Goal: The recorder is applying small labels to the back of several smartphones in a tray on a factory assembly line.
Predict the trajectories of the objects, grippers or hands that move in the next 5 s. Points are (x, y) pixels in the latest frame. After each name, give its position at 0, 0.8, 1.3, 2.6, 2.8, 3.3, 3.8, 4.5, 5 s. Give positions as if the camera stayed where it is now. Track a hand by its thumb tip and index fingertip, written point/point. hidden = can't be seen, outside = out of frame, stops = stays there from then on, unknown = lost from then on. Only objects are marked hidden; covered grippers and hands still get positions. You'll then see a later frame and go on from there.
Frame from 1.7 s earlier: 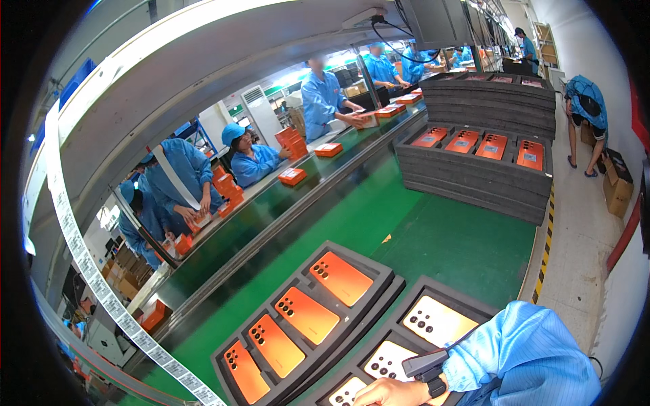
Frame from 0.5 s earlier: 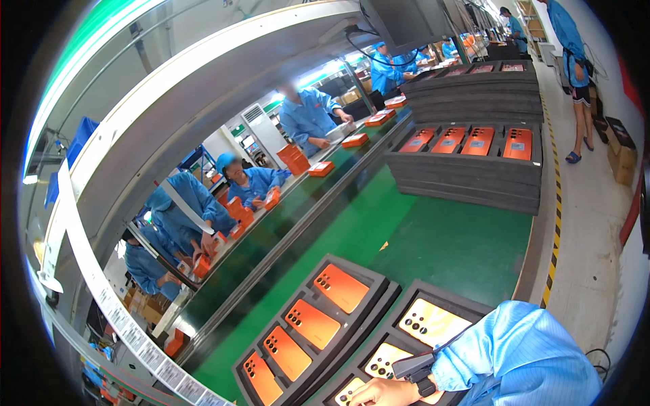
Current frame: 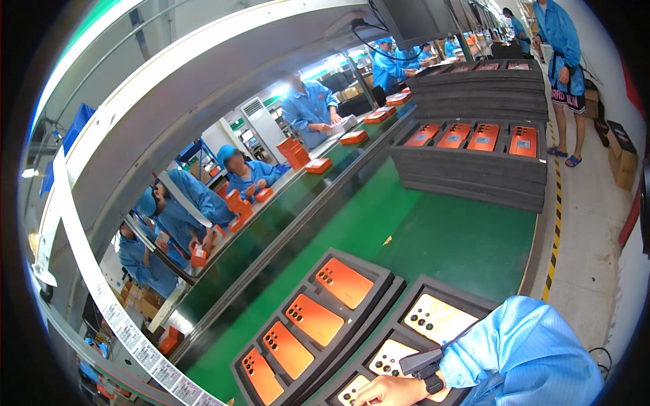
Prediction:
long strip of labels: (102, 294) (98, 307) (101, 309) (251, 355) (274, 372) (261, 384) stops
small printed label: hidden hidden hidden (366, 390) outside outside stops
left hand: outside outside outside outside/(305, 404) outside/(297, 405) (292, 405)/(292, 404) stops
right hand: outside outside (356, 405)/(354, 405) (363, 382)/(365, 382) outside outside stops

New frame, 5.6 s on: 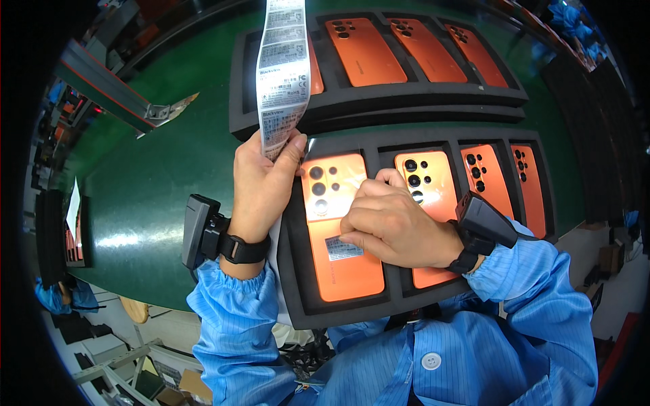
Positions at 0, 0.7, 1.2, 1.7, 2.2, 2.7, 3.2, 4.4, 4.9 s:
long strip of labels: (283, 76) (298, 51) outside (313, 17) (254, 112) (270, 127) (254, 132) (78, 232) (221, 86)
small printed label: (344, 248) (335, 242) (330, 238) (344, 246) stops
small printed label: hidden hidden hidden hidden (294, 310) (311, 307) (312, 326) (455, 266) (476, 210)
clear plastic alignment film: (334, 178) (342, 173) (324, 184) (335, 195) stops
left hand: (302, 138)/(300, 141) (309, 134)/(308, 131) (289, 148)/(289, 149) (299, 277)/(294, 267) (309, 330)/(323, 280) (318, 316)/(347, 283) (291, 294)/(323, 273) (157, 318)/(179, 317) (205, 299)/(151, 273)
right hand: (346, 240)/(360, 236) (360, 263)/(352, 250) (354, 280)/(335, 256) (421, 224)/(404, 206) (351, 331)/(336, 303) (347, 319)/(340, 308) (342, 323)/(334, 316) (463, 273)/(477, 259) (496, 210)/(502, 201)

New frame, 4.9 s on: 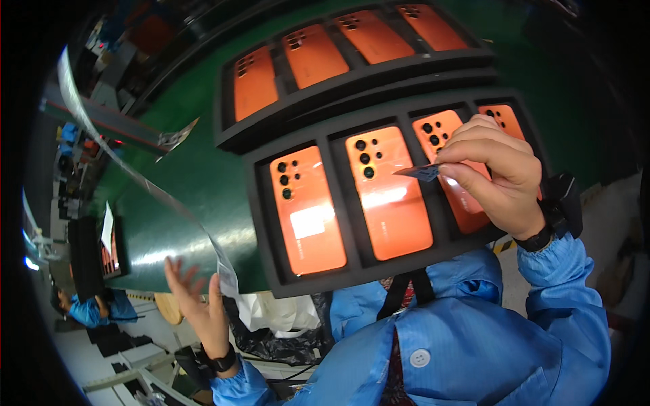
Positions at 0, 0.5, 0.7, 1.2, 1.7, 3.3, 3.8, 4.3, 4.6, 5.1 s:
small printed label: (418, 173) (425, 172) (415, 159) (412, 145) (418, 144) (391, 203) stops
clear plastic alignment film: (300, 180) (381, 168) (381, 167) (382, 161) (383, 159) (378, 145) stops
left hand: (213, 277)/(170, 258) (379, 260)/(390, 240) (380, 256)/(391, 243) (378, 259)/(389, 245) (379, 266)/(386, 252) (345, 119)/(343, 116) stops
right hand: (445, 169)/(446, 158) (444, 169)/(443, 160) (434, 156)/(433, 148) (426, 145)/(419, 135) (431, 138)/(428, 139) (393, 200)/(399, 192) unknown

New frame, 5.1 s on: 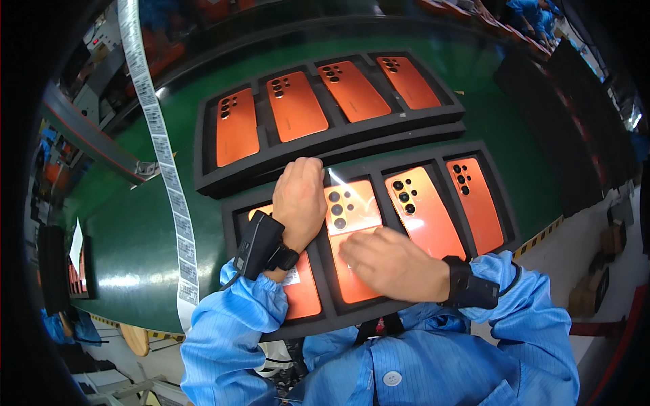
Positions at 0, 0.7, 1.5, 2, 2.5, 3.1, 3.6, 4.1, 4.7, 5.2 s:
long strip of labels: (162, 150) (162, 150) (191, 178) (192, 203) (181, 167) stops
small printed label: hidden hidden (240, 320) (247, 331) (377, 300) (466, 193) (459, 191) (462, 188) (454, 189) (432, 229)
clear plastic alignment film: (350, 199) (351, 218) (351, 218) (351, 218) (351, 218) (414, 199) (416, 193) (418, 190) stops
left hand: (319, 174)/(318, 172) (347, 327)/(344, 312) (229, 315)/(242, 313) (224, 322)/(241, 320) (191, 285)/(177, 266) (429, 275)/(424, 225) (423, 276)/(436, 235) (422, 277)/(430, 262) (396, 200)/(402, 192) (392, 162)/(390, 159)
right hand: (363, 271)/(357, 259) (417, 253)/(400, 247) (272, 328)/(249, 306) (275, 337)/(257, 327) (391, 298)/(391, 287) (474, 197)/(475, 188) (470, 191)/(467, 185) (471, 189)/(466, 181) (463, 188)/(457, 185) (429, 227)/(436, 222)

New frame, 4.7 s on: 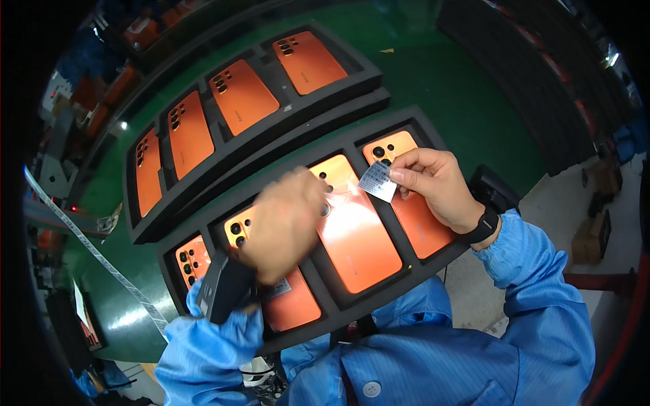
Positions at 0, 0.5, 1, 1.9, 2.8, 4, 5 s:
long strip of labels: (93, 252) (93, 252) (93, 252) (93, 252) (93, 252) (97, 243) (74, 235)
small printed label: (378, 182) (354, 239) (354, 239) (354, 240) (350, 231) stops
small printed label: hidden hidden hidden hidden hidden (173, 322) (301, 222)
clear plastic alignment film: (336, 185) (332, 186) (332, 187) (332, 187) (333, 182) (317, 189) (317, 189)
left hand: (312, 207)/(317, 197) (300, 162)/(295, 160) (299, 163)/(294, 161) (300, 162)/(295, 161) (302, 160)/(301, 156) (165, 318)/(179, 315) (143, 311)/(105, 292)
right hand: (395, 175)/(388, 171) (355, 233)/(365, 225) (352, 232)/(361, 226) (354, 233)/(363, 225) (369, 206)/(341, 179) (187, 328)/(174, 316) (331, 224)/(323, 212)

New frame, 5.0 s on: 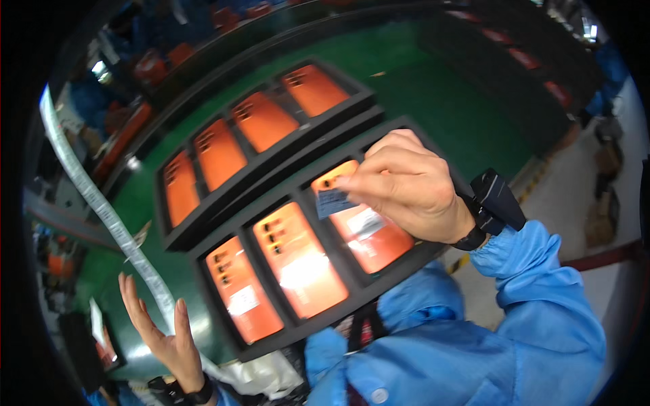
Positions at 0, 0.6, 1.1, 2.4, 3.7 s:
small printed label: (334, 201) (468, 166) (443, 174) (439, 200) (417, 196)
clear plastic alignment film: (338, 181) (401, 170) (396, 167) (385, 165) (382, 163)
left hand: (178, 304)/(141, 282) (430, 241)/(428, 224) (430, 237)/(425, 229) (360, 140)/(361, 135) (359, 140)/(360, 134)
right hand: (356, 203)/(351, 190) (478, 165)/(480, 159) (452, 169)/(449, 166) (442, 193)/(442, 189) (413, 189)/(418, 187)

